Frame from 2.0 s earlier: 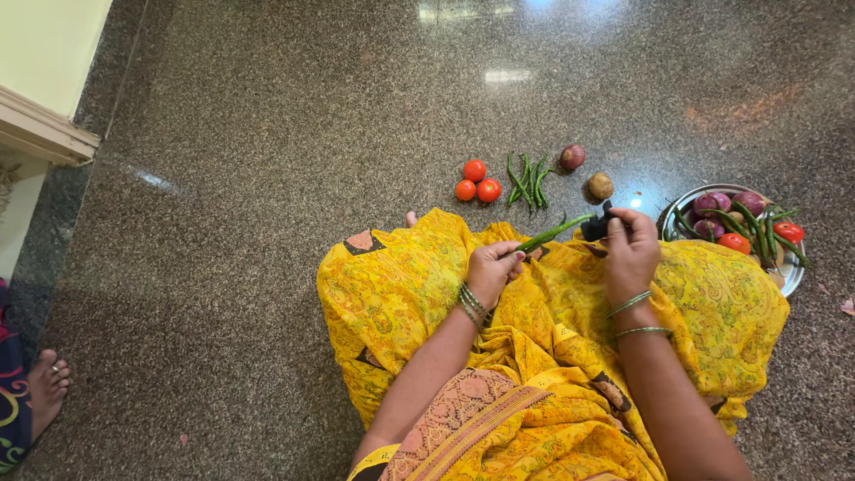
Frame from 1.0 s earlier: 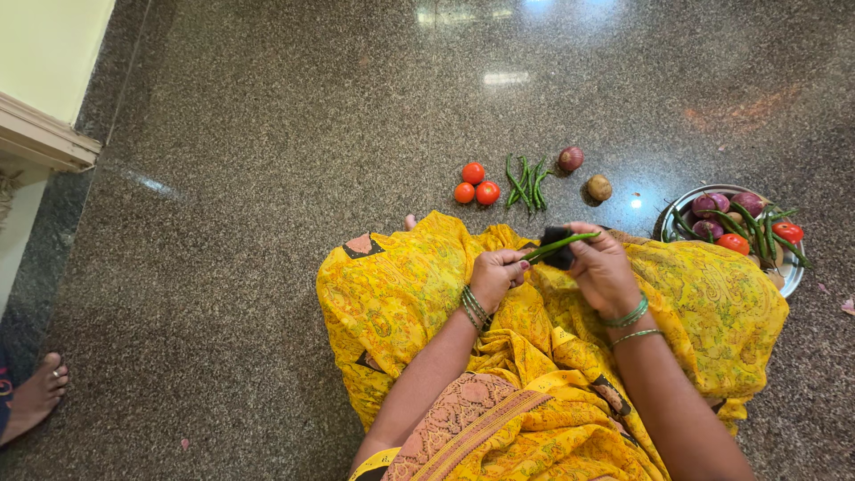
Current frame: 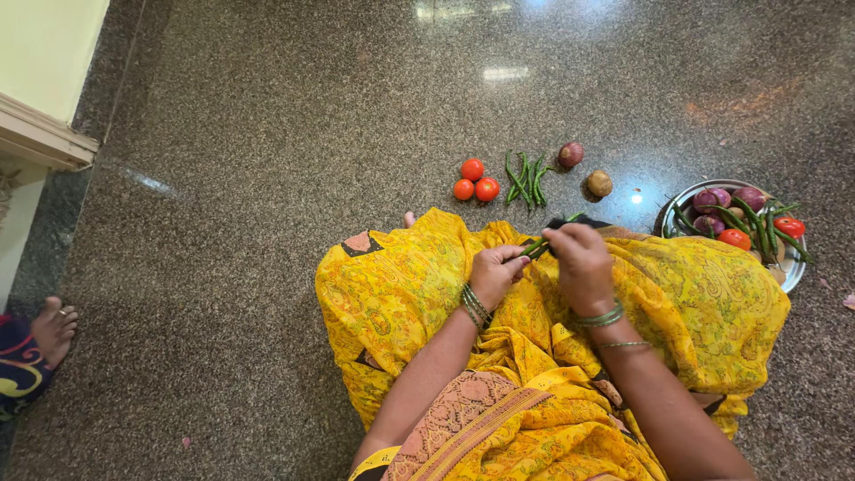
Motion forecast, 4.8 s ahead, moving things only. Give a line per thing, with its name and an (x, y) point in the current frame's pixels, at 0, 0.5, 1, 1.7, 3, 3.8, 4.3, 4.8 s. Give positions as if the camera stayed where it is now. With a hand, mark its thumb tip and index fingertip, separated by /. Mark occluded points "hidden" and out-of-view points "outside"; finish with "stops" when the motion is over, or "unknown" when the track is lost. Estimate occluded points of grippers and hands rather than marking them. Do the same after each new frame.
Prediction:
small black cloth: (572, 224) (567, 233) (568, 240) (559, 241) (547, 235) (556, 230) (563, 239) (543, 236)
right hand: (556, 242)/(547, 229) (569, 238)/(563, 227) (569, 236)/(565, 228) (559, 243)/(556, 232) (543, 260)/(532, 247) (547, 263)/(538, 243) (582, 234)/(577, 223) (558, 239)/(562, 225)

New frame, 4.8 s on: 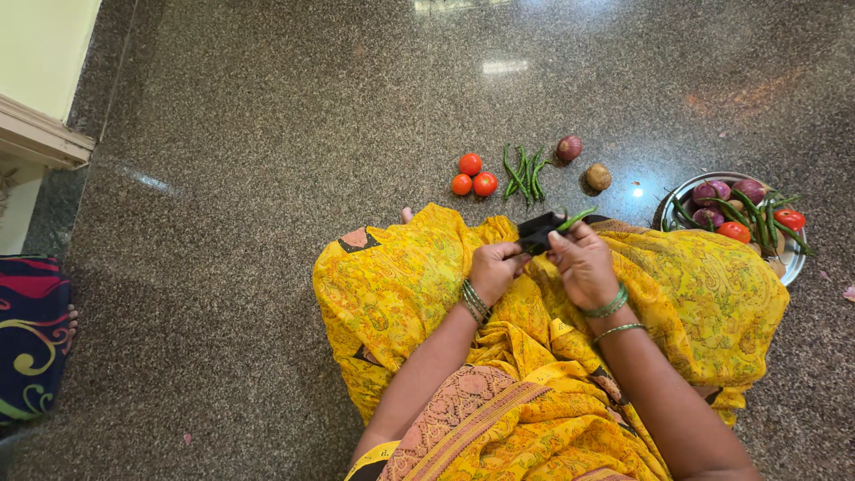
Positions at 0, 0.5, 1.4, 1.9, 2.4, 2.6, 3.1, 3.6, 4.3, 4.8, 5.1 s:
pair of green chillies: (558, 228) (554, 241) (538, 243) (537, 244) (536, 246) (536, 247) (539, 245) (542, 241) (535, 245) stops
small black cloth: (540, 231) (576, 215) (557, 225) (552, 229) (533, 242) (550, 235) (553, 232) (561, 228) (541, 231) (536, 236) (542, 233)
right hand: (554, 233)/(559, 220) (597, 216)/(597, 204) (557, 234)/(555, 221) (558, 238)/(550, 225) (540, 248)/(538, 235) (554, 239)/(552, 226) (558, 237)/(556, 226) (569, 231)/(566, 221) (539, 251)/(528, 238) (539, 248)/(532, 234) (544, 242)/(541, 229)

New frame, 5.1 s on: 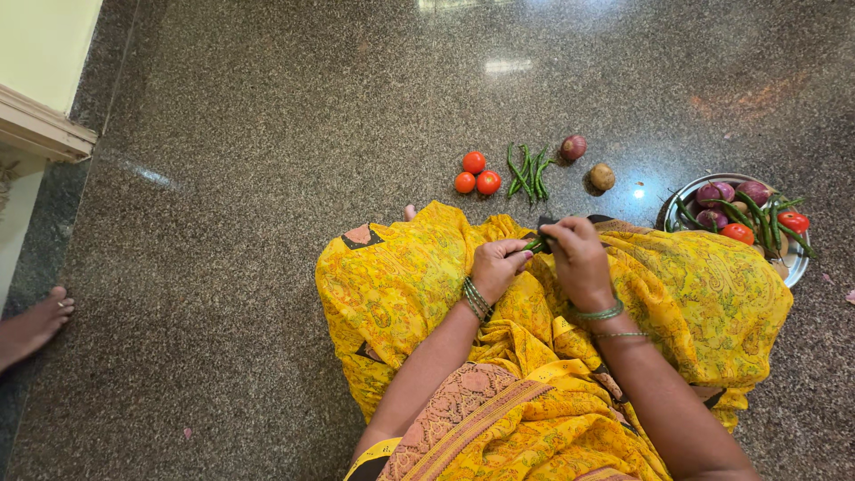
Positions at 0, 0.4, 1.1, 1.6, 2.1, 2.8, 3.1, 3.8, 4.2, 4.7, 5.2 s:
pair of green chillies: (536, 243) (544, 246) (536, 244) (546, 242) (543, 241) (548, 240) (534, 246) (552, 221) (559, 230) (562, 235) (566, 235)
small black cloth: (546, 231) (556, 232) (545, 232) (562, 226) (560, 227) (565, 226) (538, 234) (599, 212) (548, 227) (564, 224) (560, 223)
left hand: (530, 254)/(534, 246) (532, 256)/(534, 247) (529, 254)/(532, 247) (530, 255)/(534, 245) (530, 254)/(532, 243) (530, 253)/(532, 243) (530, 253)/(531, 244) (522, 244)/(528, 243) (531, 252)/(532, 254) (524, 234)/(543, 244) (536, 252)/(543, 261)
right hand: (548, 241)/(546, 227) (560, 238)/(552, 228) (550, 243)/(544, 227) (566, 233)/(561, 222) (563, 232)/(557, 222) (566, 232)/(562, 222) (547, 244)/(538, 234) (605, 215)/(612, 204) (562, 233)/(561, 219) (581, 227)/(582, 213) (577, 228)/(579, 212)

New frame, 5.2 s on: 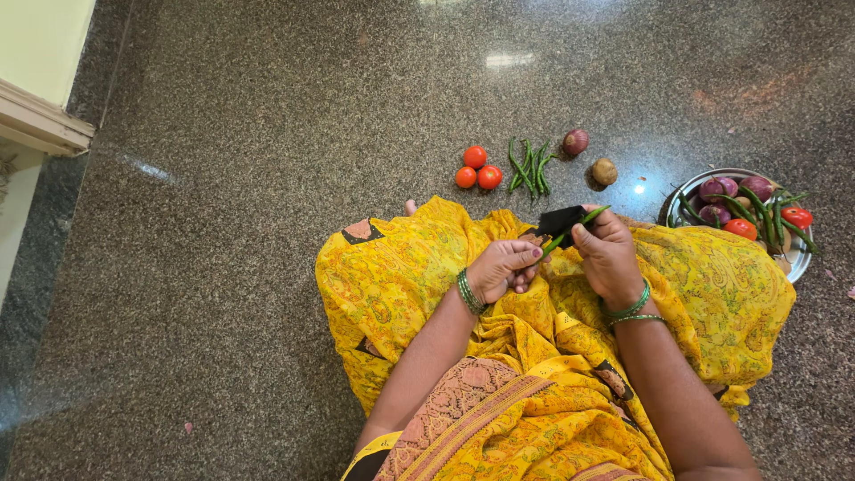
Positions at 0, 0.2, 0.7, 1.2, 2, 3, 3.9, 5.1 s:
pair of green chillies: (566, 234) (567, 233) (546, 220) (545, 230) stops
small black cloth: (561, 222) (562, 222) (590, 209) (561, 215) stops
left hand: (536, 251)/(544, 259) (535, 254)/(545, 259) (527, 243)/(533, 240) stops
right hand: (578, 227)/(580, 210) (577, 227)/(580, 210) (593, 216)/(599, 205) (561, 230)/(562, 215) (551, 233)/(551, 220) (561, 229)/(559, 212) stops

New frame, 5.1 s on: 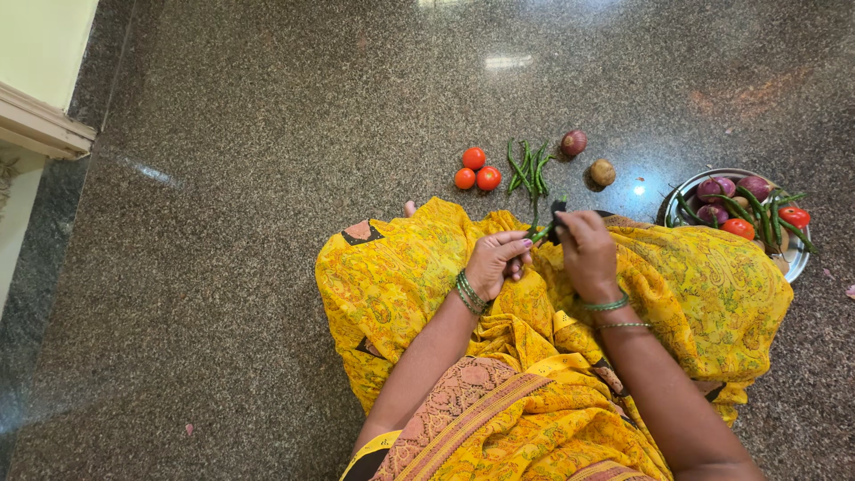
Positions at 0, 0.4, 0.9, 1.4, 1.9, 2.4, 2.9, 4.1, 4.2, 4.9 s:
pair of green chillies: (541, 227) (543, 213) (544, 227) (540, 227) (543, 214) (540, 224) (537, 220) (545, 221) (546, 222) (540, 207)
small black cloth: (557, 218) (538, 224) (560, 216) (555, 219) (538, 226) (549, 220) (559, 214) (538, 220) stops
left hand: (525, 241)/(532, 237) (521, 238)/(528, 235) (527, 244)/(533, 239) (524, 243)/(531, 238) (521, 240)/(528, 235) (523, 240)/(530, 235) (521, 240)/(526, 236) (522, 242)/(529, 236) (522, 242)/(528, 234) (513, 232)/(519, 221)
right hand: (559, 229)/(558, 214) (541, 243)/(539, 224) (564, 225)/(564, 211) (556, 230)/(557, 216) (540, 243)/(539, 227) (548, 235)/(549, 220) (566, 227)/(565, 213) (548, 238)/(539, 224) (546, 240)/(537, 226) (546, 240)/(544, 229)

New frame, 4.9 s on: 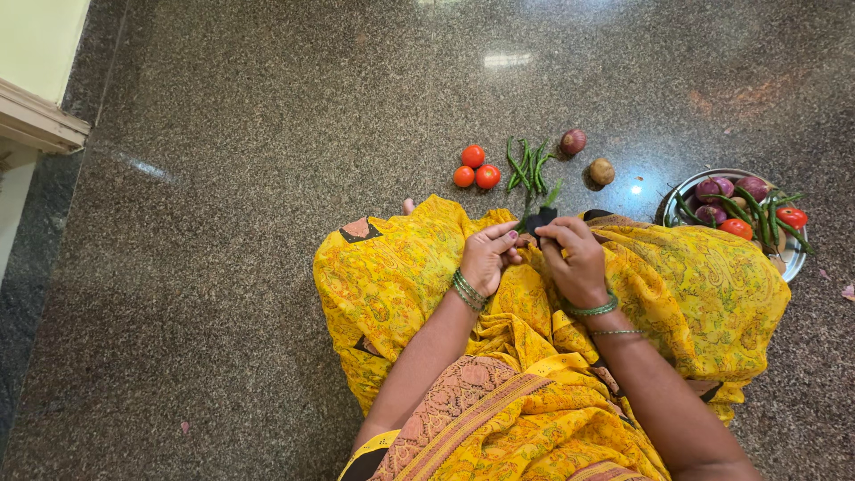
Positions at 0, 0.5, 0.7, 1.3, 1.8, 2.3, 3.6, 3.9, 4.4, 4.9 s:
pair of green chillies: (540, 207) (544, 217) (551, 219) (557, 224) (560, 225) (537, 214) (539, 216) (541, 227) (538, 227) (538, 218)
small black cloth: (540, 222) (541, 254) (542, 258) (545, 257) (544, 258) (554, 230) (540, 226) (566, 213) (561, 215) (542, 223)
left hand: (513, 232)/(518, 221) (523, 242)/(527, 233) (526, 247)/(531, 237) (518, 233)/(528, 227) (528, 247)/(534, 239) (515, 239)/(519, 231) stops
right hand: (546, 240)/(545, 229) (543, 234)/(542, 225) (542, 231)/(545, 231) (549, 227)/(547, 232) (548, 228)/(547, 233) (567, 217)/(568, 209) (535, 243)/(538, 234) (560, 221)/(565, 215) (557, 225)/(561, 217) (538, 238)/(541, 228)

